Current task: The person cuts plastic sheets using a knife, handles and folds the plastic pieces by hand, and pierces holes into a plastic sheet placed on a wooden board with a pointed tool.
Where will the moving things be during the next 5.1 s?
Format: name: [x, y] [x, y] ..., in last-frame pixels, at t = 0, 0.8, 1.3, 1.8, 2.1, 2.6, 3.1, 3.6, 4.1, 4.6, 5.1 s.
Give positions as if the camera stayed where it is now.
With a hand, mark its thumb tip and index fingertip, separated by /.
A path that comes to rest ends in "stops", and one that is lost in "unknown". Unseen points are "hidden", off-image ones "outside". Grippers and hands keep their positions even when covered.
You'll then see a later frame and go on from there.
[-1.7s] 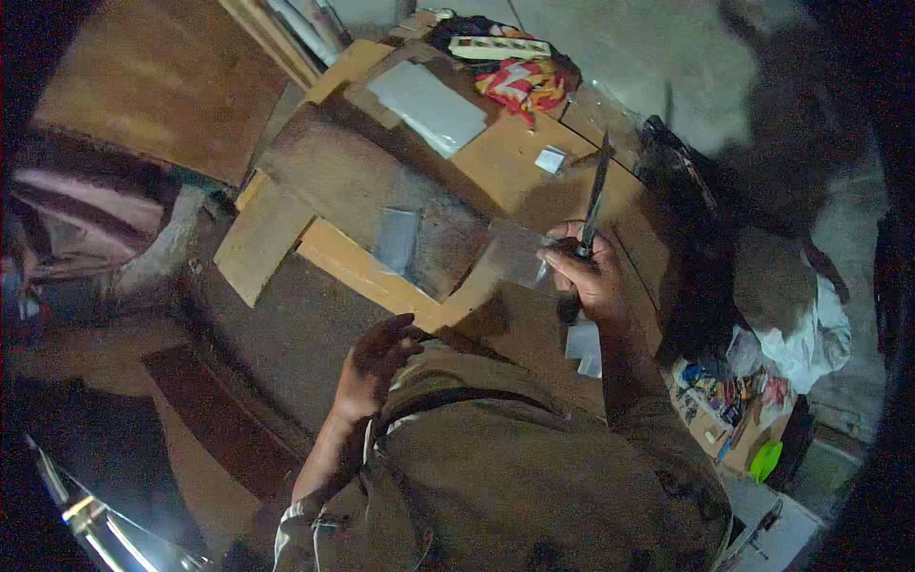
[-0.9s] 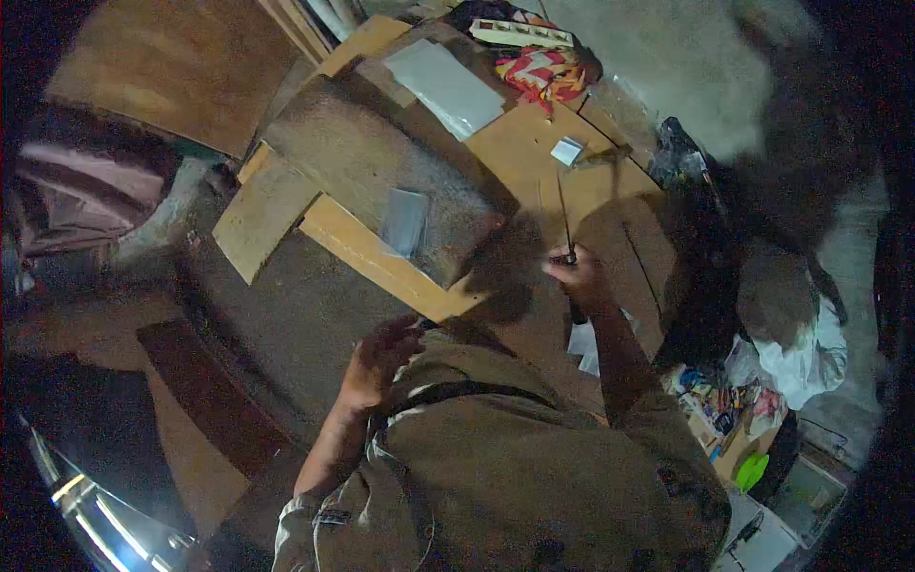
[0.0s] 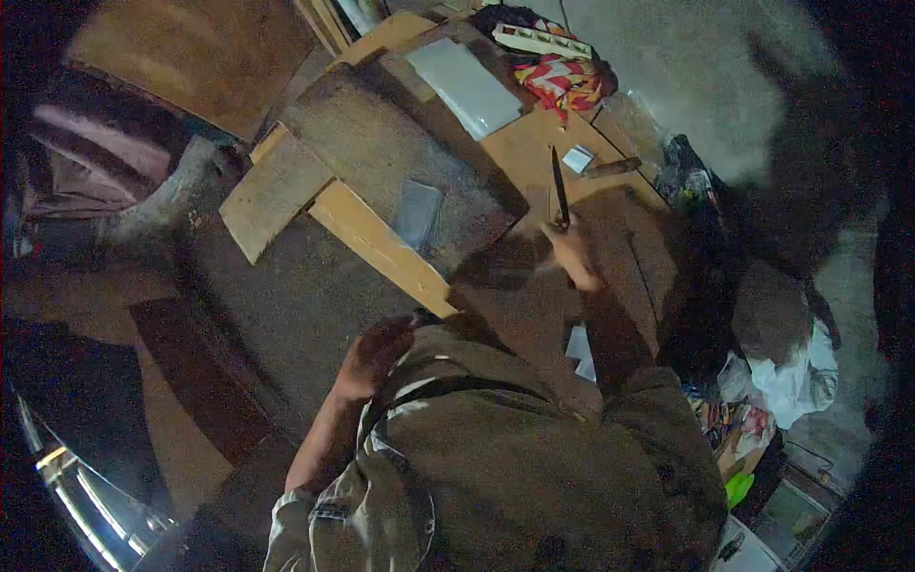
knife with dark blade: [562, 203] [534, 220] [437, 306] [415, 287] [405, 296] [385, 304] [377, 295] [366, 291] [377, 287] [381, 329] [397, 343]
small clear plastic sheet: [538, 240] [489, 248] [376, 345] [337, 355] [331, 368] [315, 374] [308, 371] [334, 374] [339, 373] [290, 354] [286, 362]
left hand: [401, 347]/[409, 325] [399, 323]/[405, 303] [353, 342]/[360, 332] [309, 368]/[302, 347] [290, 374]/[296, 362] [273, 376]/[288, 365] [266, 375]/[275, 365] [315, 381]/[329, 376] [314, 367]/[331, 362] [267, 354]/[289, 360] [265, 361]/[286, 365]
right hand: [542, 221]/[554, 218] [509, 252]/[516, 248] [400, 363]/[403, 315] [366, 343]/[373, 336] [359, 356]/[367, 344] [336, 350]/[348, 340] [332, 346]/[344, 336] [344, 355]/[346, 342] [351, 350]/[358, 341] [394, 367]/[393, 324] [423, 369]/[425, 329]

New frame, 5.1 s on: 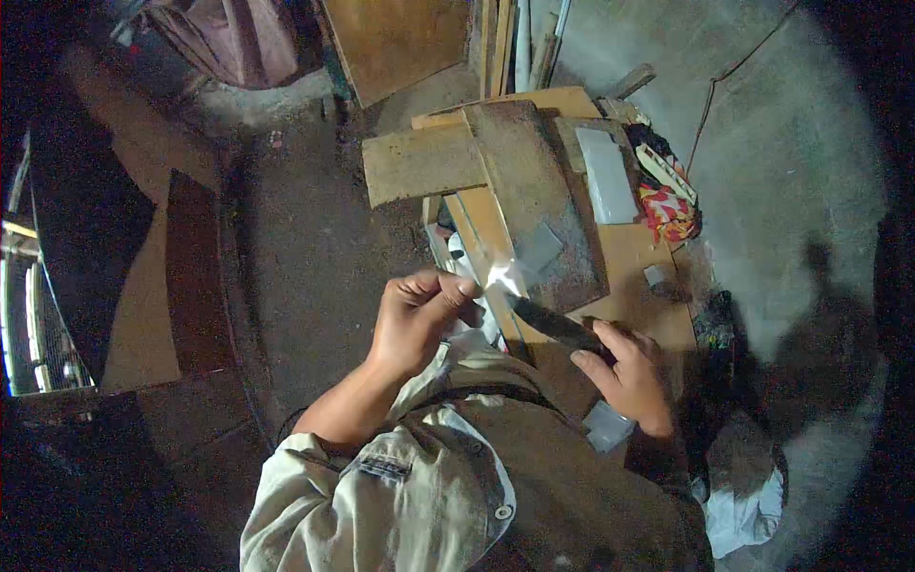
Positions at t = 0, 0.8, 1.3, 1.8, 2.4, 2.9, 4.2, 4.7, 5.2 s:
knife with dark blade: [563, 329] [536, 318] [622, 255] [601, 291] [593, 284] [588, 288] [548, 299] [532, 311] [609, 304]
small clear plastic sheet: [486, 296] [510, 364] [506, 357] [523, 329] [530, 304] [497, 308] [509, 355] [510, 365] [499, 366]
left hand: [470, 284]/[474, 299] [514, 352]/[515, 355] [501, 339]/[503, 345] [503, 316]/[507, 318] [505, 322]/[508, 326] [479, 297]/[485, 305] [503, 338]/[507, 333] [508, 348]/[510, 351] [504, 352]/[505, 351]
right hand: [581, 354]/[589, 327] [555, 341]/[564, 310] [617, 287]/[616, 275] [552, 319]/[552, 319] [544, 308]/[543, 308] [575, 324]/[576, 312] [557, 326]/[567, 298] [548, 334]/[563, 300] [581, 304]/[579, 289]

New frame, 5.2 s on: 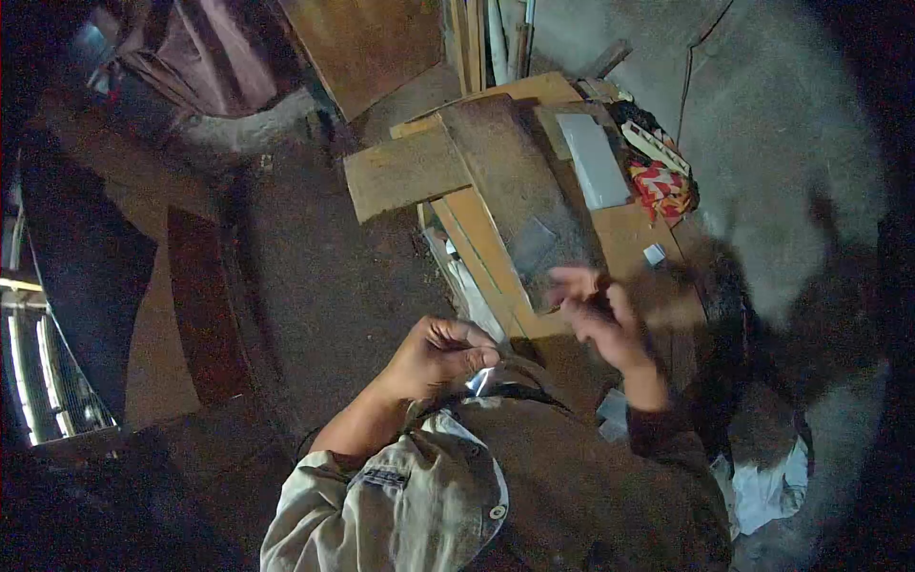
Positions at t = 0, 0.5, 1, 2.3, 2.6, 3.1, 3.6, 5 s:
knife with dark blade: [598, 296] [563, 289] [584, 234] hidden [622, 302] [583, 318] [596, 271] [611, 271]
small clear plastic sheet: [489, 372] [517, 322] [543, 261] [533, 246] stops
small clear plastic sheet: hidden hidden hidden hidden [597, 324] [540, 324] [512, 299] [505, 302]
left hand: [492, 357]/[493, 356] [506, 345]/[507, 338] [491, 332]/[489, 314] [494, 334]/[497, 319] [495, 330]/[497, 315] [523, 321]/[523, 305] [471, 299]/[475, 299] [462, 308]/[462, 271]
right hand: [567, 300]/[565, 284] [531, 303]/[534, 299] [554, 255]/[560, 255] [591, 327]/[600, 316] [603, 328]/[611, 320] [562, 351]/[563, 336] [544, 312]/[550, 299] [542, 306]/[558, 266]

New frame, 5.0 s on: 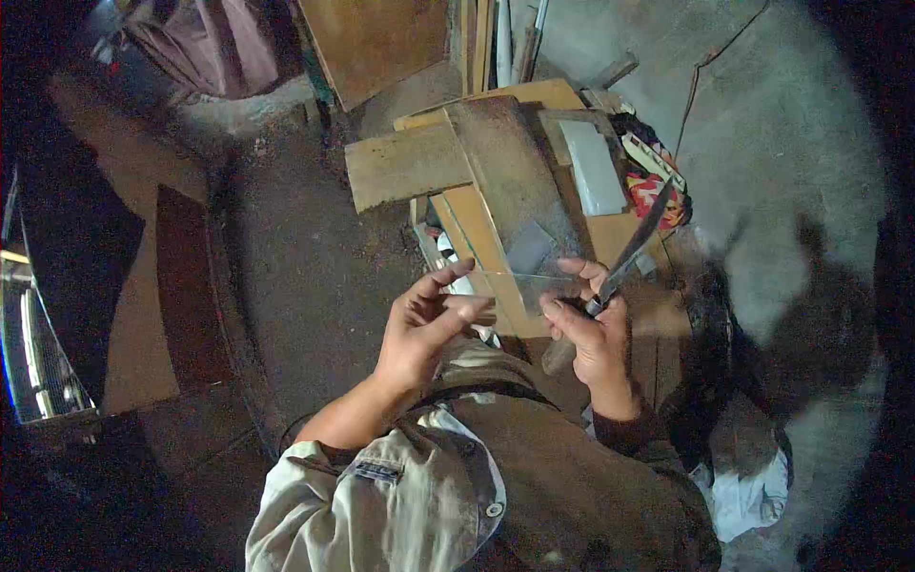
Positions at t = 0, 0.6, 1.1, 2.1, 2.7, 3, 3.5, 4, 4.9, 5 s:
knife with dark blade: [618, 275] [602, 276] [577, 273] [558, 331] [553, 330] [550, 332] [537, 320] [522, 318] [532, 321] [532, 317]
small clear plastic sheet: [512, 299] [499, 292] [510, 325] [473, 296] [470, 295] [470, 293] [480, 308] [494, 335] [499, 320] [497, 320]
left hand: [470, 302]/[470, 266] [457, 300]/[455, 269] [491, 331]/[494, 324] [455, 283]/[459, 300] [456, 286]/[459, 300] [454, 285]/[458, 299] [472, 302]/[474, 308] [494, 329]/[495, 333] [489, 308]/[491, 306] [481, 307]/[485, 305]
right hand: [550, 305]/[565, 268] [539, 306]/[546, 290] [524, 319]/[527, 306] [562, 354]/[571, 320] [561, 351]/[578, 317] [560, 354]/[574, 321] [546, 342]/[563, 317] [534, 338]/[551, 313] [505, 350]/[509, 336] [501, 341]/[505, 332]

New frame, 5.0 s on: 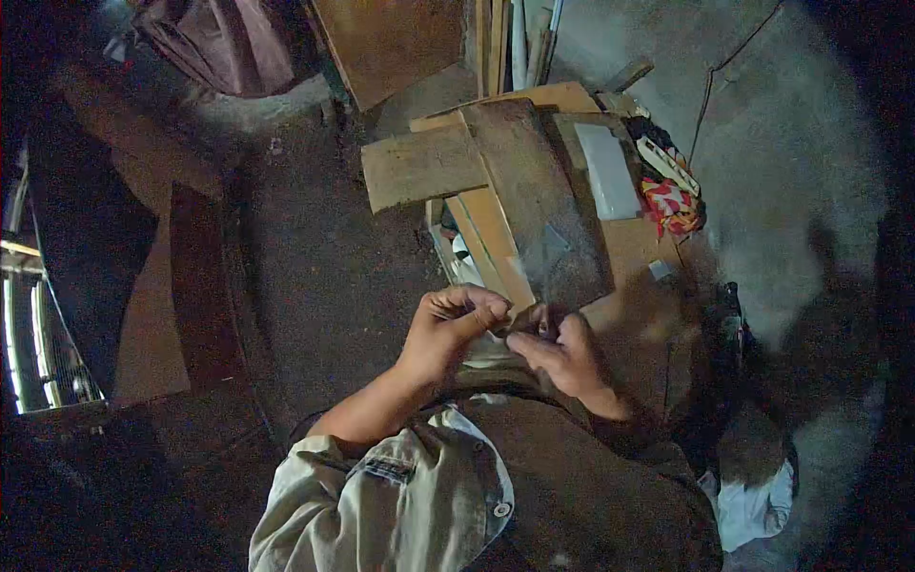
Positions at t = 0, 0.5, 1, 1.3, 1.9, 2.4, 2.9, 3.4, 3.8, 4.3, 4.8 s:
knife with dark blade: [546, 320] [555, 304] [565, 299] [569, 296] [552, 323] [543, 313] [543, 306] [574, 295] [596, 249] [617, 277] [685, 363]
small clear plastic sheet: [512, 323] [506, 319] [514, 326] [510, 329] [464, 287] [504, 344] [497, 365] [528, 340] [555, 257] [546, 253] [546, 253]
left hand: [497, 310]/[500, 308] [478, 310]/[483, 306] [499, 324]/[504, 327] [493, 317]/[497, 331] [444, 281]/[455, 295] [495, 330]/[500, 329] [495, 350]/[497, 350] [515, 334]/[520, 330] [503, 309]/[505, 301] [502, 316]/[501, 306] [544, 337]/[538, 316]
right hand: [515, 344]/[519, 335] [521, 334]/[524, 326] [532, 317]/[532, 315] [538, 322]/[539, 316] [566, 350]/[577, 325] [556, 337]/[570, 321] [558, 329]/[570, 302] [546, 310]/[548, 310] [570, 259]/[572, 260] [601, 284]/[601, 286] [664, 366]/[666, 365]

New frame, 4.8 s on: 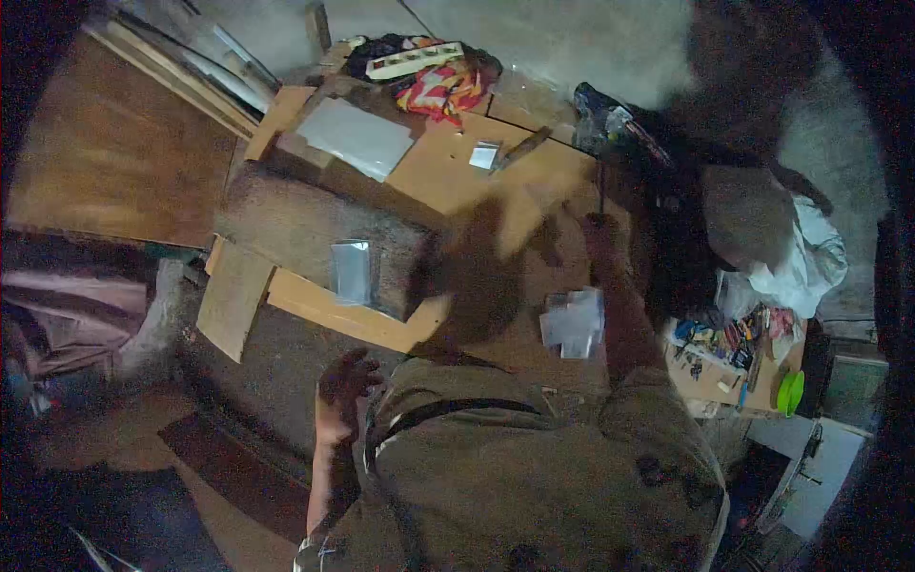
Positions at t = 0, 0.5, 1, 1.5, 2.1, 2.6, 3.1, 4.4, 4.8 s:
knife with dark blade: [600, 203] [561, 176] [569, 184] [521, 206] [442, 287] [471, 293] [356, 300] [260, 368] [265, 382]
small clear plastic sheet: hidden hidden [543, 214] [482, 248] [416, 347] [421, 323] [323, 373] [274, 438] [281, 437]
left hand: [365, 381]/[364, 353] [370, 379]/[371, 360] [361, 388]/[362, 365] [359, 378]/[363, 358] [366, 353]/[371, 341] [388, 354]/[397, 331] [288, 391]/[309, 386] [257, 453]/[263, 443] [268, 442]/[271, 434]
right hand: [580, 226]/[585, 220] [549, 201]/[553, 195] [549, 191]/[548, 190] [498, 248]/[502, 238] [439, 337]/[437, 318] [452, 328]/[451, 308] [346, 371]/[348, 354] [277, 424]/[276, 400] [285, 435]/[286, 420]

